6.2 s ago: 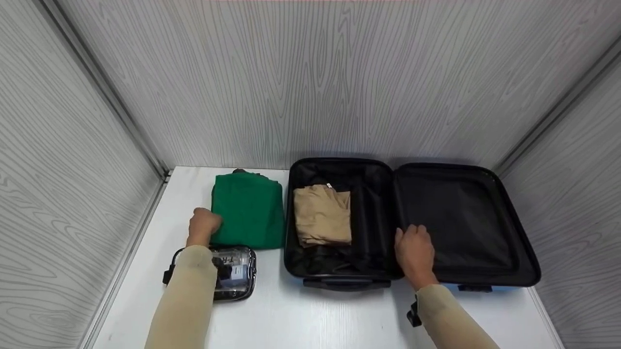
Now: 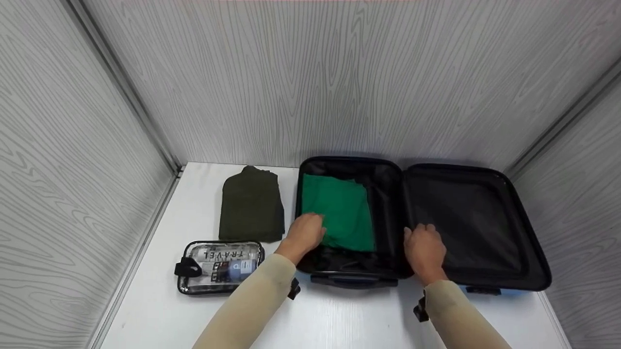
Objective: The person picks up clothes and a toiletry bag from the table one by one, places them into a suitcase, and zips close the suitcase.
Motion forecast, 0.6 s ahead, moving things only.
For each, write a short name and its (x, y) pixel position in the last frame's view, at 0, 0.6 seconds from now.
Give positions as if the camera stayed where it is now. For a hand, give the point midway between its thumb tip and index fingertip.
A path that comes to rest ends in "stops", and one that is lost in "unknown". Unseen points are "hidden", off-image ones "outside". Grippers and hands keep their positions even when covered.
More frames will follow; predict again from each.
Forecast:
left hand: (321, 217) (306, 201)

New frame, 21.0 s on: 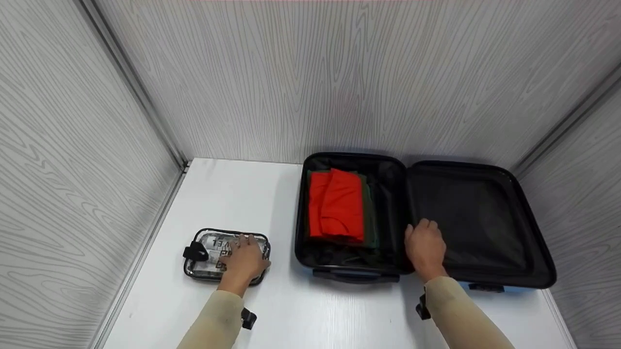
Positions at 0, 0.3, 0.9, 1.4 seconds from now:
clear toiletry bag with black trim: hidden (231, 250) (246, 231) (249, 229)

